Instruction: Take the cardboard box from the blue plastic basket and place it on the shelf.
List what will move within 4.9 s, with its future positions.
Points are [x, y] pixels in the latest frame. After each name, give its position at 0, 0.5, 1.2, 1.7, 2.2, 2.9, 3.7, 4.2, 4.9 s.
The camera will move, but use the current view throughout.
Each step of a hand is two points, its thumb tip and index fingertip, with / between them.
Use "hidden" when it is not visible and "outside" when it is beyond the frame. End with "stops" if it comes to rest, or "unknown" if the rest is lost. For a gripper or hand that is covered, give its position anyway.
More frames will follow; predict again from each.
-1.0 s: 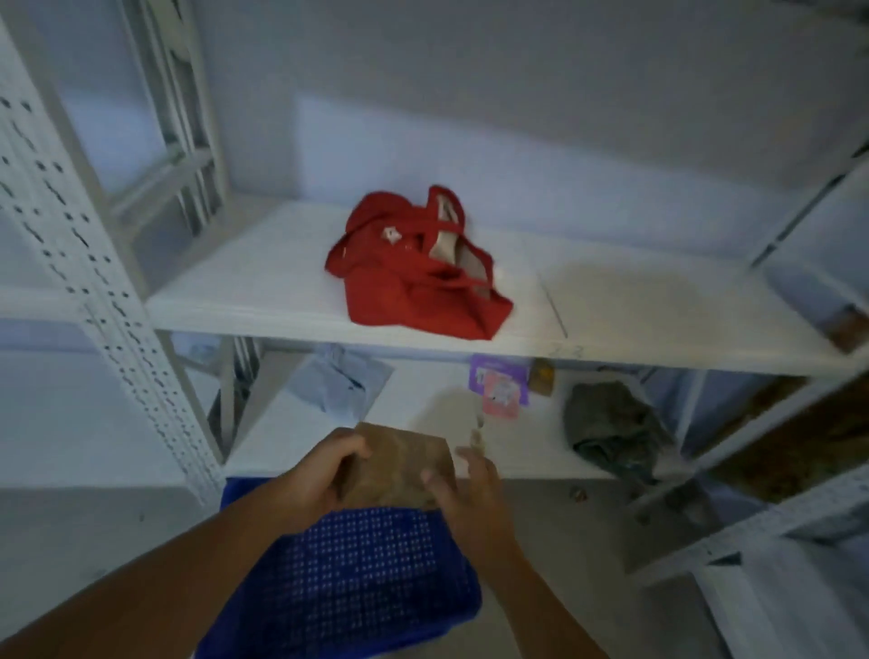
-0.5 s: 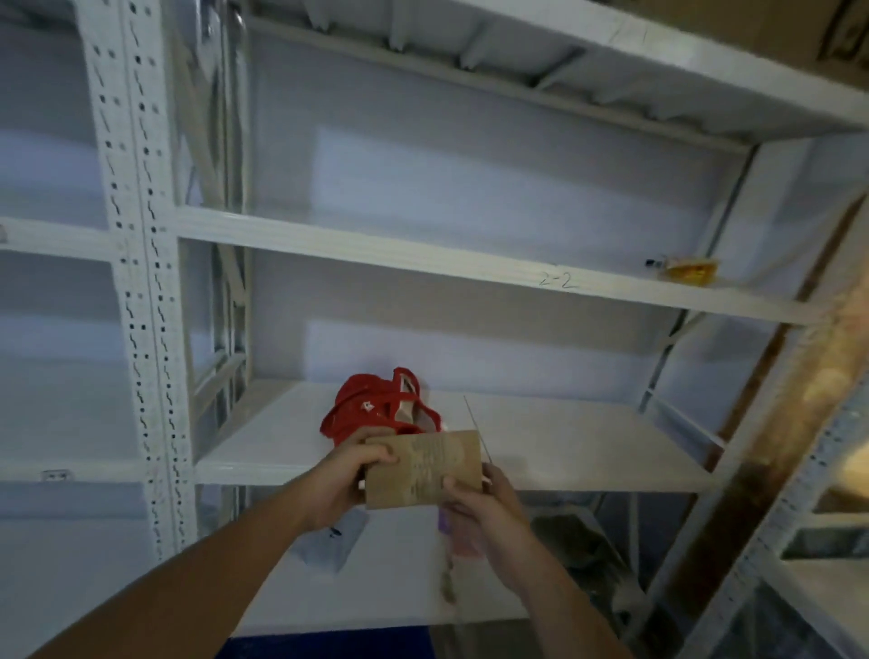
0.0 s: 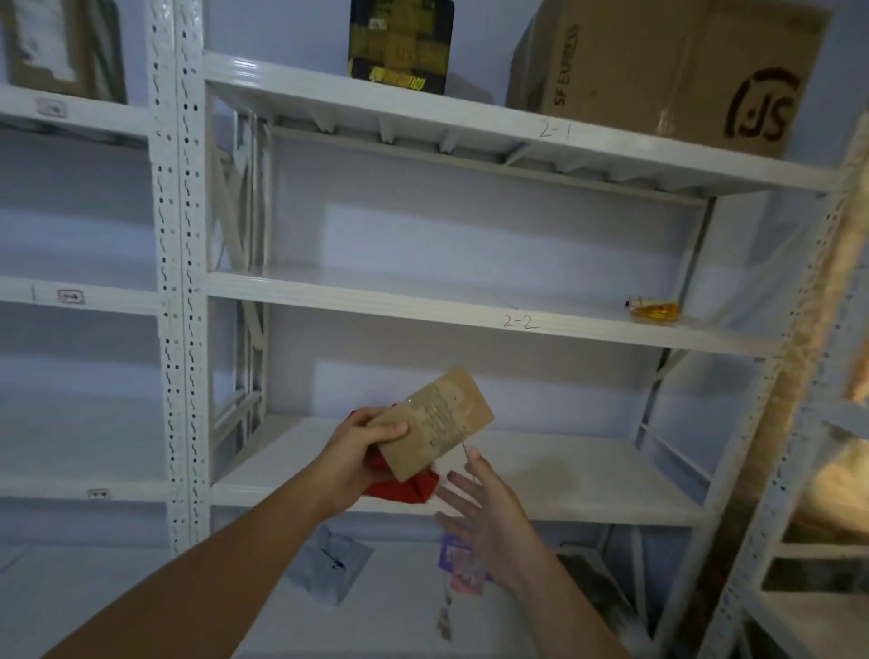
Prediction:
small taped cardboard box with white label: [432, 423] [465, 444] [520, 451] [527, 453] [554, 446] [606, 390] [654, 417] outside hidden
left hand: [409, 430]/[403, 421] [444, 476]/[443, 424] [484, 440]/[478, 421] [487, 435]/[493, 395] [512, 481]/[524, 443] [582, 442]/[569, 391] [636, 476]/[643, 403] outside unknown
right hand: [461, 449]/[456, 458] [502, 402]/[494, 433] [543, 483]/[568, 449] [551, 456]/[579, 428] [563, 412]/[593, 349] [612, 431]/[616, 406] [679, 471]/[684, 420] outside unknown

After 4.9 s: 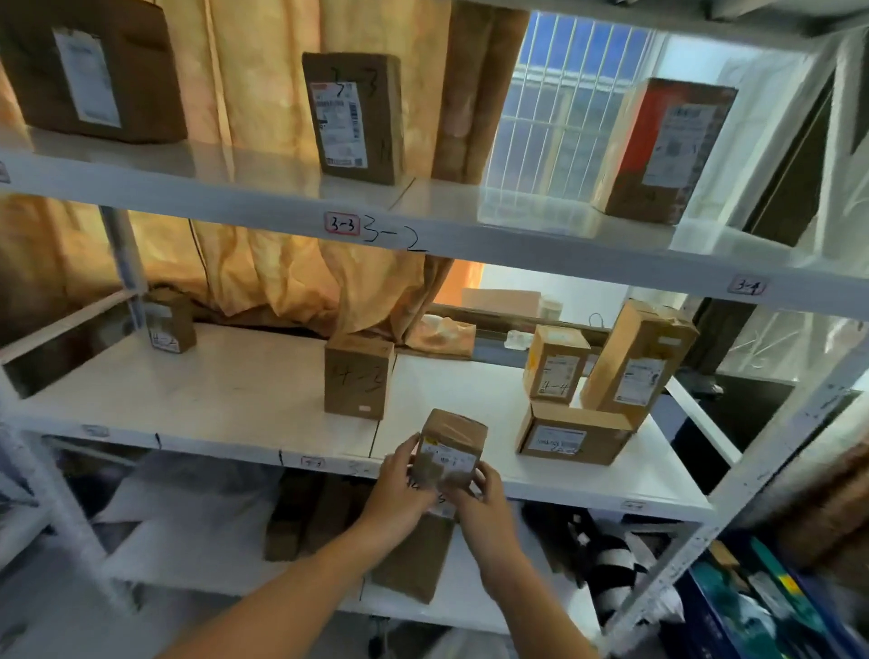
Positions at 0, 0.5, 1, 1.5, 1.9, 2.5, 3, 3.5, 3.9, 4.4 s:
small taped cardboard box with white label: [447, 461] [438, 383] [439, 381] [440, 385] [440, 385] [440, 385] [440, 385] [440, 385] [428, 369] [419, 352]
plain brown cardboard box marked 4-3: [357, 376] [357, 376] [357, 376] [357, 376] [357, 376] [360, 370] [352, 344] stops
left hand: [442, 482]/[427, 432] [439, 399]/[425, 370] [442, 396]/[427, 368] [440, 397]/[414, 374] [390, 407]/[383, 386] [346, 411]/[334, 372] [338, 377]/[316, 347] [411, 413]/[404, 385] [424, 387]/[415, 367] [417, 401]/[409, 387]
right hand: [441, 478]/[461, 456] [440, 392]/[452, 377] [439, 397]/[454, 377] [445, 396]/[468, 382] [416, 427]/[427, 399] [359, 413]/[376, 373] [353, 382]/[372, 354] [441, 429]/[466, 413] [417, 392]/[433, 375] [440, 412]/[444, 399]

